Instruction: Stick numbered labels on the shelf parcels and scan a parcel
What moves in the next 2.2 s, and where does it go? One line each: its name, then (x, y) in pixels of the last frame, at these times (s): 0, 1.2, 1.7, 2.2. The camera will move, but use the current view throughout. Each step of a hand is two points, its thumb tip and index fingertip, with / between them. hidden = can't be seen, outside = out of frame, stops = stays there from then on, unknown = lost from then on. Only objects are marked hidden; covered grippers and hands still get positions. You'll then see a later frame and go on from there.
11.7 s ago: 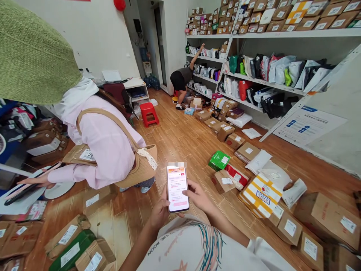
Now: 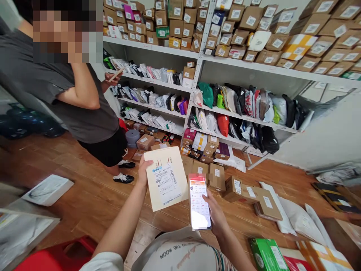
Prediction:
smartphone: (199, 202) (166, 206) (165, 201) (166, 194)
right hand: (201, 195)/(199, 188) (173, 186)/(165, 184) (169, 184)/(162, 184) (171, 195)/(165, 183)

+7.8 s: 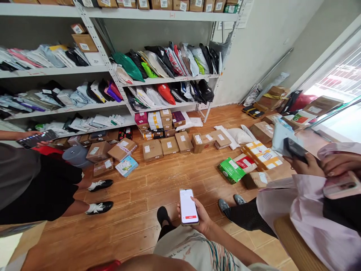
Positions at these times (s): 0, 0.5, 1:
smartphone: (188, 206) (211, 218) (219, 217)
right hand: (191, 196)/(182, 202) (213, 208)/(203, 212) (221, 206)/(212, 210)

